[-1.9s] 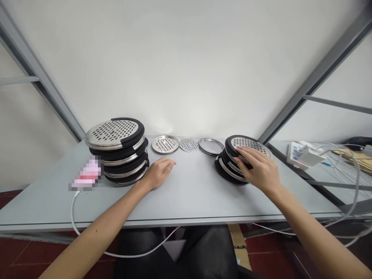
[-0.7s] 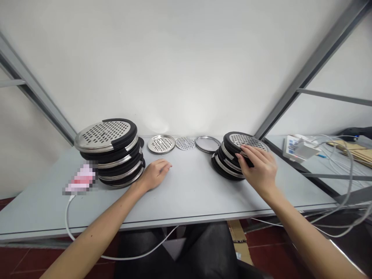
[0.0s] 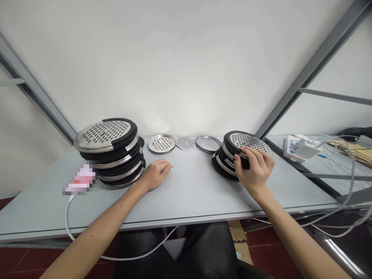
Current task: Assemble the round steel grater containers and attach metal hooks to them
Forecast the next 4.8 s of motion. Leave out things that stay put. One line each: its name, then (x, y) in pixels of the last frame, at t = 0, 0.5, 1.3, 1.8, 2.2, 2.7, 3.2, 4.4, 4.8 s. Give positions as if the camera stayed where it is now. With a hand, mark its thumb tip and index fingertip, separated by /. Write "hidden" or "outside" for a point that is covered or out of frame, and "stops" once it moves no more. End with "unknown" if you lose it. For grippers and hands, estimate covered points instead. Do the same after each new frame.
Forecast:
shallow steel base tray: (208, 143) (208, 143) (208, 143) (208, 143) (208, 143) (190, 144) (178, 159) (177, 169) (177, 170)
left hand: (171, 165)/(172, 170) (171, 167)/(172, 170) (168, 166)/(171, 166) (169, 167)/(171, 165) (169, 167)/(172, 165) (169, 166)/(172, 161) (167, 162)/(171, 155) (173, 176)/(174, 165) (175, 180)/(175, 165)
right hand: (238, 157)/(240, 149) (207, 180)/(199, 177) (182, 159)/(182, 151) (191, 155)/(196, 150) (196, 151)/(197, 149) (199, 150)/(192, 143) (179, 167)/(175, 164) (180, 161)/(181, 153) (181, 157)/(180, 152)

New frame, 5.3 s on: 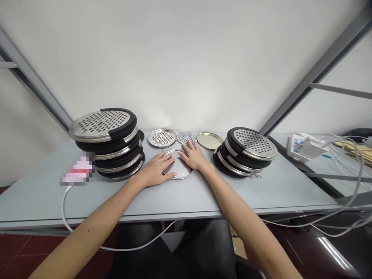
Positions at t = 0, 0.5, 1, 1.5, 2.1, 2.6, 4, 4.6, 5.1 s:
thin silver perforated disc: (187, 137) (187, 137) (187, 137) (188, 137) (190, 135) (195, 131) (192, 136) (192, 135) (190, 138)
purple-tinted perforated disc: hidden hidden hidden hidden hidden (192, 134) (190, 143) stops
left hand: (175, 174)/(177, 161) (175, 174)/(177, 160) (175, 174)/(176, 161) (175, 174)/(176, 160) (175, 175)/(176, 161) (175, 175)/(176, 161) (175, 175)/(177, 160) (175, 175)/(176, 161) (171, 166)/(170, 148)
right hand: (179, 153)/(182, 145) (177, 153)/(181, 145) (178, 153)/(182, 145) (183, 151)/(183, 143) (192, 149)/(190, 136) (196, 144)/(198, 133) (200, 141)/(192, 136) (203, 137)/(197, 136) (203, 139)/(198, 138)

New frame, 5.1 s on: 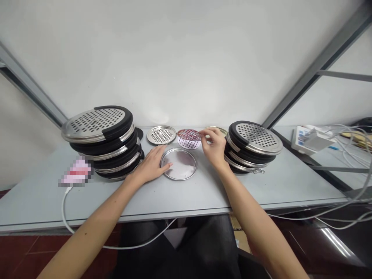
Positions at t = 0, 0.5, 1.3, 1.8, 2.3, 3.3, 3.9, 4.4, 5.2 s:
thin silver perforated disc: (189, 135) (188, 134) (179, 151) (182, 148) (185, 147) (184, 161) (183, 162) stops
left hand: (171, 164)/(169, 146) (170, 165)/(169, 149) (167, 154)/(169, 155) (167, 158)/(170, 159) (169, 157)/(170, 150) (174, 179)/(175, 151) (175, 178)/(173, 157) (175, 178)/(172, 158) (175, 176)/(171, 159)
right hand: (203, 135)/(198, 134) (201, 137)/(196, 137) (192, 146)/(191, 147) unknown

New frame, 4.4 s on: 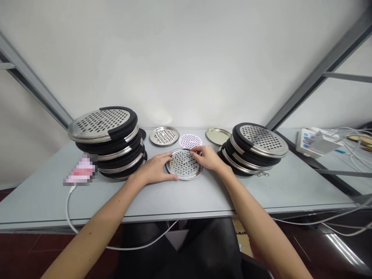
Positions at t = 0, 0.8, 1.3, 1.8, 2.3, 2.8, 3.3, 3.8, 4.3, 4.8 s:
shallow steel base tray: (184, 165) (184, 163) (185, 169) (183, 173) (182, 173) stops
thin silver perforated disc: (184, 164) (184, 162) (184, 168) (183, 173) (182, 172) stops
left hand: (178, 180)/(175, 159) (179, 177)/(174, 160) (178, 171)/(178, 156) (180, 187)/(183, 158) (175, 195)/(181, 158) (178, 191)/(180, 156) (178, 190)/(180, 155) (178, 191)/(180, 156) (178, 190)/(179, 151) (179, 191)/(181, 153)
right hand: (191, 152)/(189, 155) (197, 152)/(189, 145) (194, 158)/(186, 158) (191, 159)/(182, 160) (188, 159)/(180, 157) (184, 159)/(179, 156) (183, 160)/(179, 157) (183, 161)/(179, 158) (185, 156)/(180, 146) (183, 156)/(179, 148)

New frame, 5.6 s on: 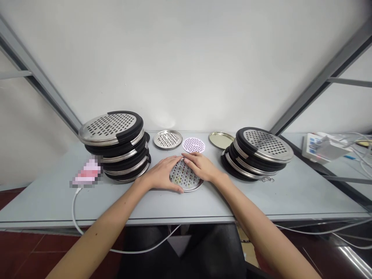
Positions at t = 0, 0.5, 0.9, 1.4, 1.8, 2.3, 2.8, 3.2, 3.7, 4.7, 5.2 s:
shallow steel base tray: (186, 174) (186, 174) (186, 174) (186, 174) (186, 173) (185, 163) stops
thin silver perforated disc: (186, 174) (186, 173) (186, 173) (186, 173) (186, 172) (185, 162) stops
right hand: (185, 160)/(181, 154) (187, 159)/(182, 153) (185, 160)/(181, 153) (184, 161)/(180, 160) (185, 160)/(182, 157) (189, 159)/(188, 155) stops

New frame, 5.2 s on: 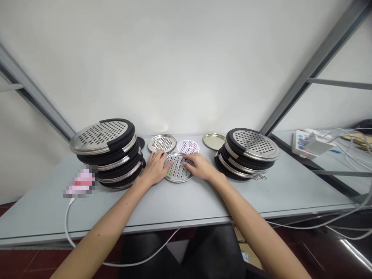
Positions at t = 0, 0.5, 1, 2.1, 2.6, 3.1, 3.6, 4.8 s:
rimmed perforated steel lid: (162, 143) (160, 146) (159, 146) (171, 148) (176, 148) (183, 135) (184, 136) (181, 155)
left hand: (172, 161)/(170, 157) (172, 163)/(170, 159) (170, 162)/(169, 158) (167, 162)/(175, 162) (166, 161)/(168, 149) (170, 163)/(169, 153) (173, 166)/(169, 151) (175, 183)/(169, 149)
right hand: (184, 163)/(181, 159) (184, 163)/(182, 159) (184, 164)/(182, 160) (189, 158)/(187, 146) (190, 152)/(187, 150) (195, 147)/(194, 144) (197, 144)/(196, 142) (193, 152)/(191, 153)

